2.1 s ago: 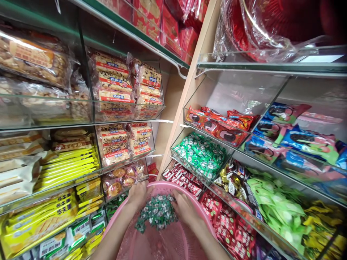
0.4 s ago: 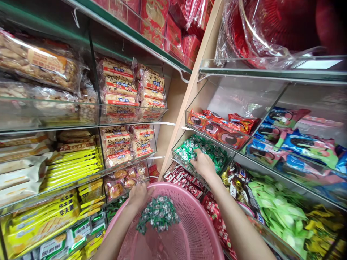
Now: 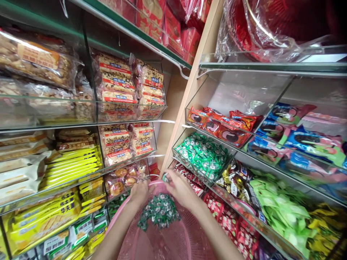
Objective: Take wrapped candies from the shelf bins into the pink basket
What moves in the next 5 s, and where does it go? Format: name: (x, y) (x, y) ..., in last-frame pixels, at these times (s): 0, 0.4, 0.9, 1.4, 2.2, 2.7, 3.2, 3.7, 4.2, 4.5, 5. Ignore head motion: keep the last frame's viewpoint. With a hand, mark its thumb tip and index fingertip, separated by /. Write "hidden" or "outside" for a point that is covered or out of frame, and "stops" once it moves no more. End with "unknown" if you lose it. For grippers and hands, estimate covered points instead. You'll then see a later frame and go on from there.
green wrapped candy: (165, 178) (166, 197) hidden hidden hidden hidden hidden hidden hidden hidden hidden
green wrapped candy: hidden hidden hidden (194, 154) (165, 188) hidden hidden hidden hidden hidden hidden
green wrapped candy: hidden hidden hidden hidden hidden hidden hidden hidden (193, 145) (174, 164) (162, 199)
right hand: (169, 182)/(164, 172) (170, 199)/(164, 196) (175, 177)/(170, 172) (192, 159)/(193, 152) (169, 188)/(164, 188) (169, 194)/(164, 196) (177, 166)/(175, 164) (197, 150)/(196, 144) (194, 147)/(194, 138) (175, 166)/(174, 155) (163, 201)/(161, 192)

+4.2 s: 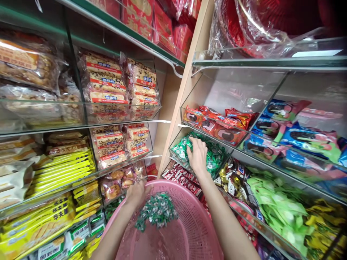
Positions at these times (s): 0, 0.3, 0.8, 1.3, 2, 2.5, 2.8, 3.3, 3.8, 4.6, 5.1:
pink plastic basket: (160, 227) (161, 227) (165, 232) (164, 234) (165, 234) (166, 229) (165, 227) (164, 229) (163, 230) (162, 227) (162, 223)
green wrapped candy: (189, 144) (170, 166) (159, 201) (168, 199) hidden hidden hidden hidden hidden hidden hidden
green wrapped candy: hidden hidden hidden hidden hidden hidden hidden (190, 152) (169, 184) hidden hidden
left hand: (151, 185)/(146, 185) (152, 185)/(147, 186) (157, 188)/(153, 189) (159, 189)/(153, 189) (159, 190)/(154, 189) (160, 188)/(155, 187) (158, 187)/(152, 187) (155, 186)/(150, 186) stops
right hand: (190, 147)/(190, 138) (171, 168)/(170, 156) (161, 203)/(159, 194) (170, 197)/(170, 196) (169, 198)/(167, 201) (171, 188)/(168, 190) (191, 152)/(193, 149) (189, 154)/(194, 149) (171, 185)/(170, 181) (167, 196)/(163, 191) (184, 152)/(184, 146)

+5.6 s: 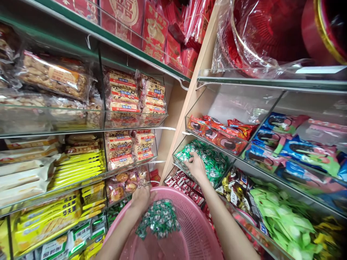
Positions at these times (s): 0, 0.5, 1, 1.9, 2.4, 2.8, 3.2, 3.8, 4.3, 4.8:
pink plastic basket: (164, 230) (164, 238) (166, 242) (168, 241) (168, 238) (168, 234) (167, 234) (166, 237) (167, 243) (167, 248)
green wrapped candy: (190, 158) (183, 159) (160, 206) hidden hidden hidden hidden hidden hidden hidden
green wrapped candy: hidden hidden hidden hidden hidden hidden (197, 167) (198, 164) (153, 214) hidden
left hand: (155, 191)/(150, 191) (155, 191)/(150, 191) (158, 195)/(156, 194) (161, 195)/(158, 194) (160, 194)/(158, 192) (158, 192)/(155, 190) (156, 191)/(153, 189) (156, 192)/(153, 190) (157, 194)/(154, 194) (158, 197)/(155, 195)
right hand: (186, 161)/(189, 153) (182, 163)/(184, 155) (163, 209)/(161, 203) (157, 209)/(151, 208) (171, 198)/(165, 197) (197, 168)/(196, 167) (198, 170)/(196, 167) (197, 166)/(193, 164) (157, 212)/(153, 213) (154, 217)/(147, 210)

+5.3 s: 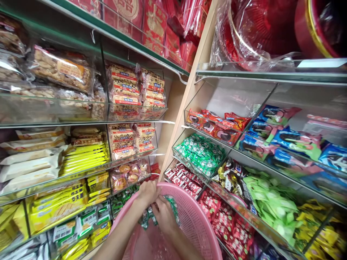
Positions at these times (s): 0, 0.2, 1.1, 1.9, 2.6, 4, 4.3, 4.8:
pink plastic basket: (166, 228) (165, 226) (163, 223) (170, 230) (170, 232) (173, 217) (174, 216) (177, 216)
green wrapped candy: hidden hidden (192, 160) (166, 190) (156, 208) hidden hidden hidden
left hand: (160, 186)/(156, 186) (159, 186)/(155, 184) (154, 186)/(151, 184) (157, 187)/(153, 184) (160, 189)/(155, 186) (166, 188)/(163, 184) (167, 186)/(163, 181) (168, 184)/(163, 181)
right hand: (155, 204)/(147, 200) (165, 191)/(160, 195) (197, 163)/(192, 160) (171, 189)/(167, 188) (159, 207)/(155, 203) (176, 182)/(174, 184) (192, 170)/(186, 168) (205, 164)/(196, 163)

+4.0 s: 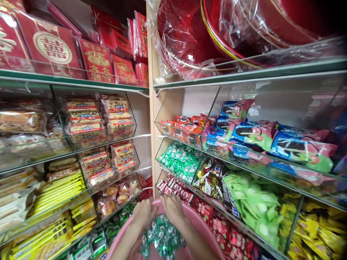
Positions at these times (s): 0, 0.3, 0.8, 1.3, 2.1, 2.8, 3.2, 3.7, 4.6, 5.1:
pink plastic basket: (165, 237) (165, 235) (168, 235) (167, 235) (168, 246) (166, 246) (168, 236) (168, 238) (167, 258) (167, 257)
green wrapped candy: hidden hidden hidden (177, 171) (160, 215) (157, 220) hidden hidden hidden hidden
green wrapped candy: hidden hidden hidden hidden hidden hidden hidden (181, 172) (161, 219) (157, 219)
left hand: (154, 205)/(153, 200) (155, 202)/(152, 197) (156, 200)/(152, 198) (155, 201)/(151, 197) (155, 202)/(152, 200) (154, 205)/(151, 203) (157, 204)/(153, 198) (156, 207)/(152, 199) (154, 210)/(150, 206) (154, 211)/(150, 207)
right hand: (163, 196)/(163, 199) (170, 182)/(165, 181) (186, 172)/(179, 173) (184, 172)/(180, 175) (165, 213)/(162, 213) (160, 215)/(155, 216) (177, 170)/(173, 171) (191, 175)/(185, 177) (165, 214)/(163, 219) (158, 216)/(160, 218)

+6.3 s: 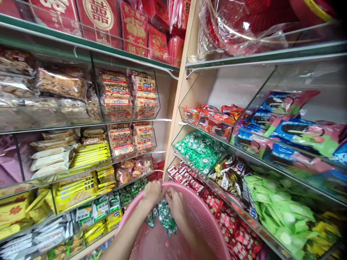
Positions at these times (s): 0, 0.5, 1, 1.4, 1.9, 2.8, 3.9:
pink plastic basket: (171, 227) (173, 219) (173, 224) (174, 237) (170, 239) (171, 234) (171, 227)
green wrapped candy: hidden hidden hidden (189, 155) (169, 201) (169, 199) hidden
right hand: (168, 194)/(166, 194) (188, 167)/(185, 170) (208, 170)/(200, 170) (194, 161)/(187, 158) (170, 196)/(172, 197) (171, 191)/(174, 195) unknown

